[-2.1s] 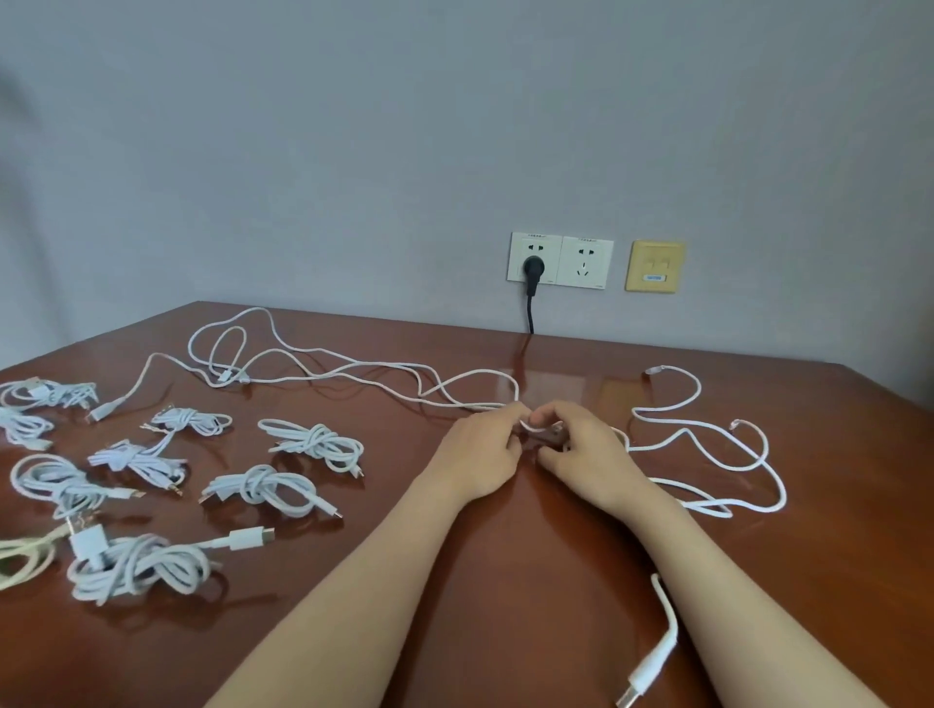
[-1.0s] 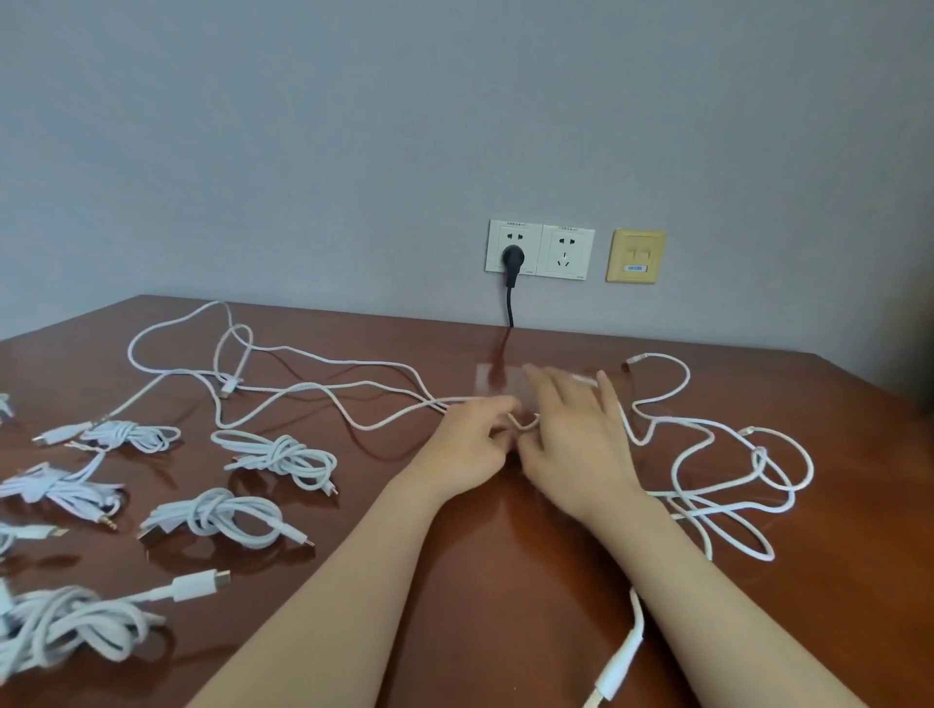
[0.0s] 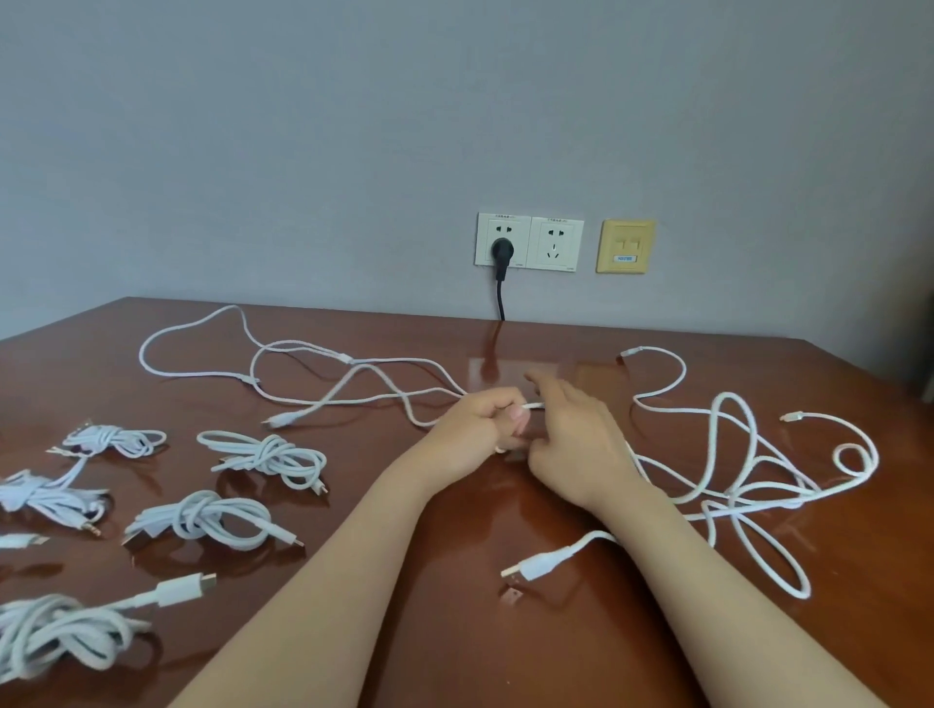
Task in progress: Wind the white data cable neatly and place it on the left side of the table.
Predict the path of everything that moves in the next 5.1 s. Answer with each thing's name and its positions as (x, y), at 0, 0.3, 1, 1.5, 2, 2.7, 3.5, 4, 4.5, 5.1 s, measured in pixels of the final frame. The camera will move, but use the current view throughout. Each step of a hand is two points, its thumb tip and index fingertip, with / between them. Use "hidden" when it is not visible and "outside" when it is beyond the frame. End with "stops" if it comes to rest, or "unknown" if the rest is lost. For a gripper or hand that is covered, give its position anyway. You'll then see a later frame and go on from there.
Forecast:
thick white data cable: (531, 407) (557, 421) (582, 403) (601, 411) (512, 366) (502, 404) (502, 445) (502, 418) (514, 434) (511, 435)
left hand: (524, 406)/(518, 432) (473, 370)/(471, 354) (487, 437)/(525, 417) (471, 396)/(482, 375) (495, 378)/(515, 365) (509, 395)/(547, 404) (469, 396)/(485, 405) (504, 351)/(516, 428) (577, 400)/(530, 440) (530, 361)/(536, 453)
right hand: (533, 437)/(523, 373) (577, 419)/(569, 421) (521, 413)/(512, 376) (543, 427)/(556, 426) (535, 384)/(524, 380) (515, 409)/(494, 418) (510, 420)/(546, 431) (498, 389)/(505, 404) (517, 415)/(518, 406) (519, 392)/(529, 423)

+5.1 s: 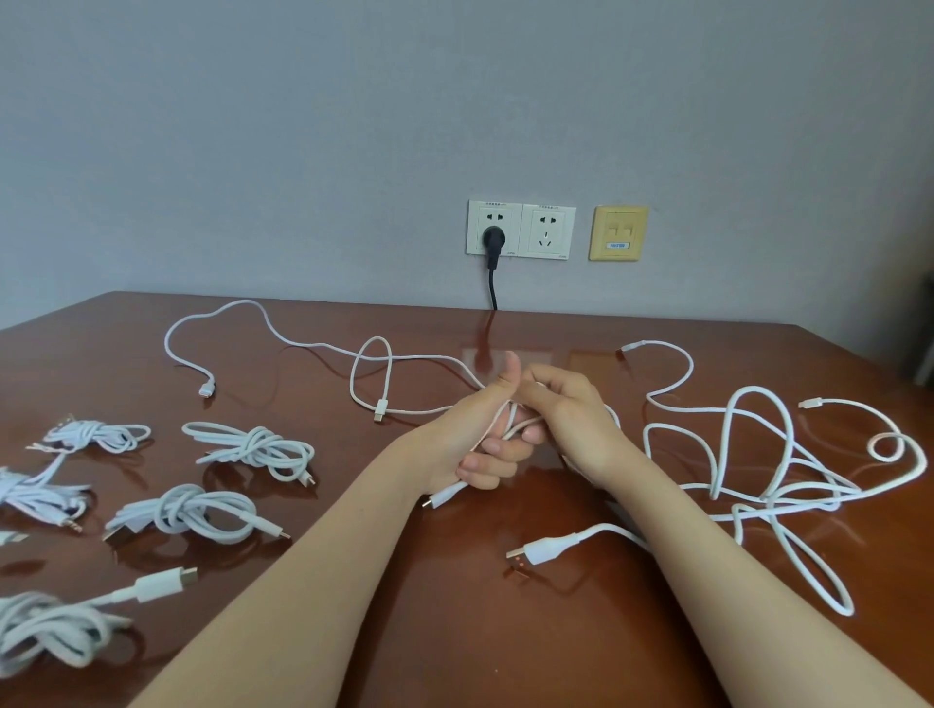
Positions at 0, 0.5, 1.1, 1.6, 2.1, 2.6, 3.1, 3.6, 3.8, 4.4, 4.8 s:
thick white data cable: (501, 423) (509, 440) (507, 404) (468, 374) (470, 369) (481, 382) (446, 404) (448, 416) (478, 423) (511, 424) (513, 419)
left hand: (519, 348)/(526, 441) (537, 423)/(539, 445) (521, 374)/(519, 413) (457, 336)/(472, 370) (465, 344)/(484, 375) (485, 366)/(482, 401) (437, 361)/(454, 380) (447, 355)/(462, 385) (484, 341)/(500, 405) (565, 417)/(533, 443) (569, 421)/(529, 444)
right hand: (509, 381)/(519, 411) (515, 371)/(539, 421) (532, 359)/(520, 408) (521, 377)/(525, 395) (480, 395)/(504, 417) (478, 405)/(479, 403) (475, 418)/(472, 420) (502, 391)/(514, 413) (490, 388)/(494, 409) (526, 370)/(533, 400) (525, 367)/(529, 399)

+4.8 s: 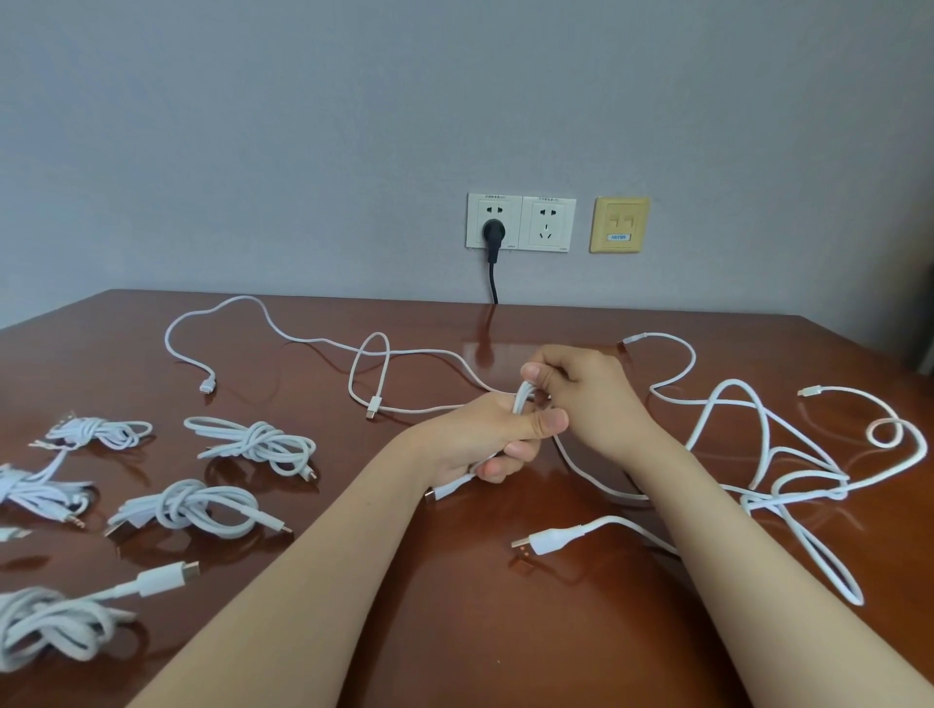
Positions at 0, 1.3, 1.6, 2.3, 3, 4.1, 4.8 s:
thick white data cable: (514, 412) (493, 383) (485, 386) (463, 396) (452, 399) (507, 412) (474, 391)
left hand: (570, 413)/(530, 436) (506, 358)/(517, 393) (504, 354)/(512, 392) (458, 348)/(477, 366) (451, 340)/(469, 364) (544, 415)/(534, 432) (488, 346)/(505, 380)
right hand: (525, 360)/(529, 391) (511, 367)/(524, 409) (503, 372)/(537, 430) (477, 398)/(505, 443) (486, 415)/(490, 428) (507, 393)/(540, 385) (527, 346)/(529, 386)

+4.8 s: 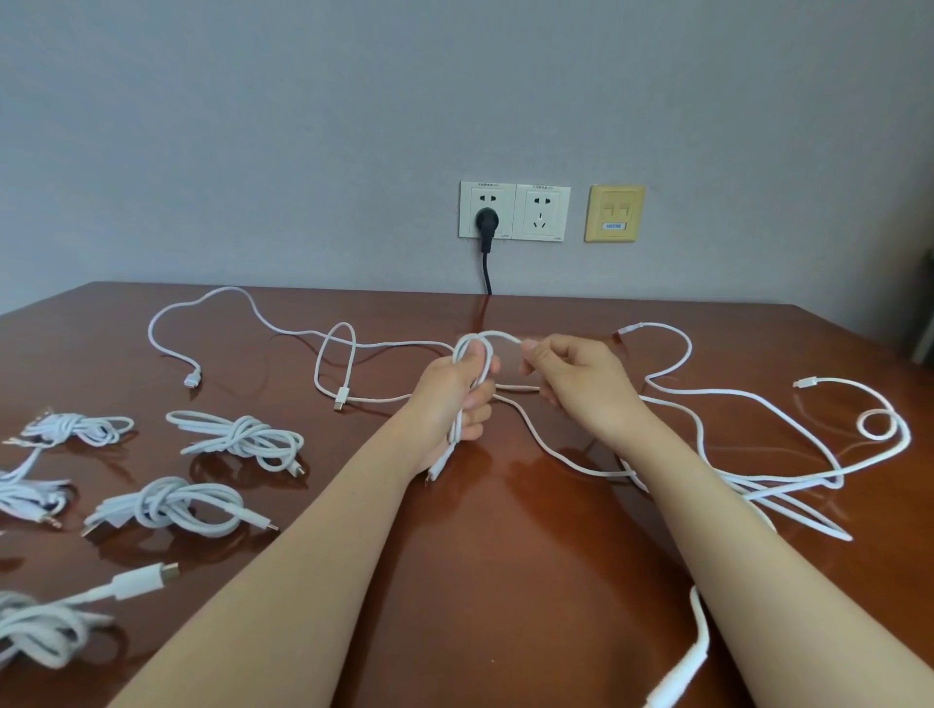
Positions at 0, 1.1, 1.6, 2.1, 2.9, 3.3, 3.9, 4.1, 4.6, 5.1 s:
thick white data cable: (467, 382) (470, 374) (434, 390) (434, 395) (476, 413) (485, 413) (482, 393) (470, 382) stops
left hand: (481, 336)/(499, 371) (483, 346)/(481, 388) (427, 323)/(447, 345) (441, 326)/(455, 351) (517, 324)/(513, 399) (538, 413)/(518, 421) (514, 362)/(517, 397) (491, 345)/(497, 381) (486, 338)/(488, 371) (490, 347)/(478, 390)
right hand: (521, 336)/(523, 377) (480, 397)/(496, 426) (473, 413)/(507, 435) (498, 380)/(499, 390) (487, 375)/(526, 366) (496, 385)/(533, 390) (535, 345)/(529, 363) (535, 345)/(520, 371) (507, 373)/(500, 403) (484, 391)/(492, 417)

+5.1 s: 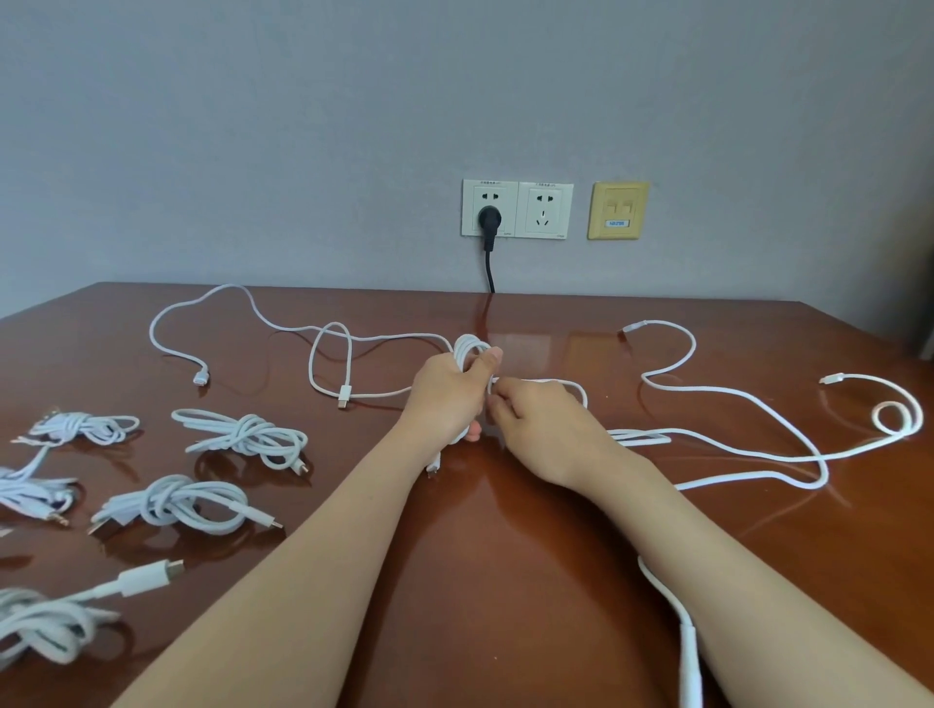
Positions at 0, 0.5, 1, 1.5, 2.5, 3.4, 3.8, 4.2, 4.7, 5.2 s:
thick white data cable: (467, 377) (442, 387) (417, 383) (462, 391) (471, 385) (467, 382) (439, 381) (449, 392) (482, 416) (514, 432)
left hand: (493, 345)/(480, 388) (456, 334)/(468, 357) (411, 317)/(426, 341) (489, 330)/(487, 377) (493, 325)/(498, 359) (484, 339)/(497, 362) (436, 317)/(442, 337) (473, 342)/(470, 370) (484, 322)/(539, 389) (575, 462)/(560, 453)
right hand: (486, 389)/(494, 415) (484, 385)/(472, 393) (484, 406)/(518, 426) (489, 380)/(502, 408) (539, 340)/(529, 350) (489, 376)/(489, 410) (461, 429)/(475, 434) (485, 394)/(488, 406) (496, 362)/(514, 362) (516, 359)/(516, 382)

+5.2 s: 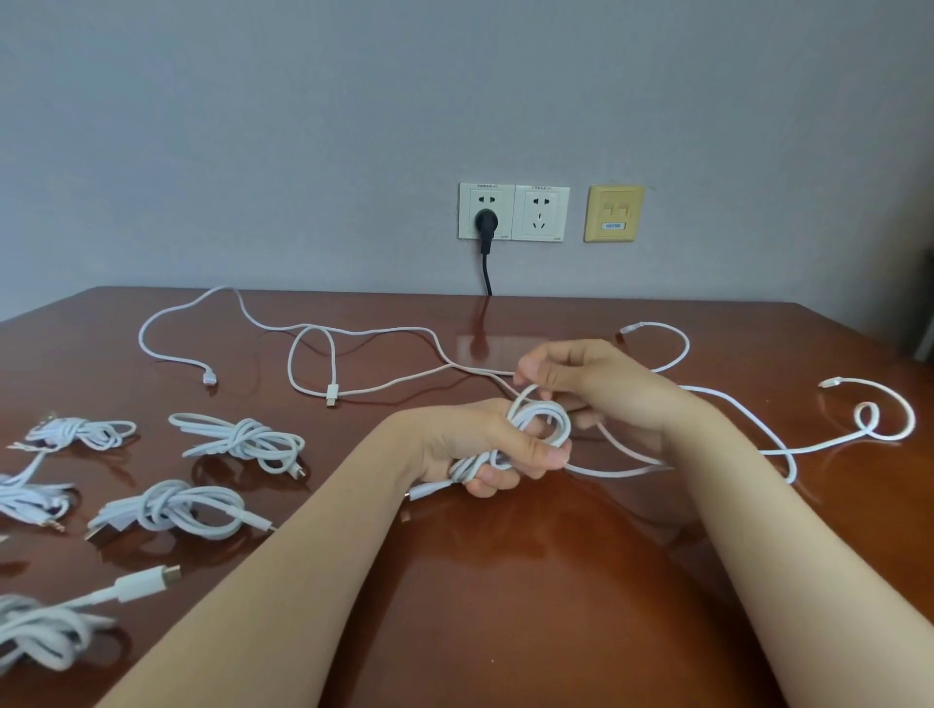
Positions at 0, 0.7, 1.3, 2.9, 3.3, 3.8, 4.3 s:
thick white data cable: (511, 435) (512, 440) (518, 429) (561, 402) (502, 359) (472, 358) (504, 371)
left hand: (572, 464)/(556, 455) (572, 476)/(578, 466) (576, 469)/(530, 458) (597, 428)/(585, 432) (526, 367)/(503, 358) (489, 356)/(465, 358) (513, 349)/(492, 370)
right hand: (513, 362)/(513, 385) (511, 370)/(545, 426) (491, 367)/(536, 423) (543, 362)/(568, 399) (528, 359)/(539, 398) (506, 409)/(505, 399) (525, 353)/(528, 375)

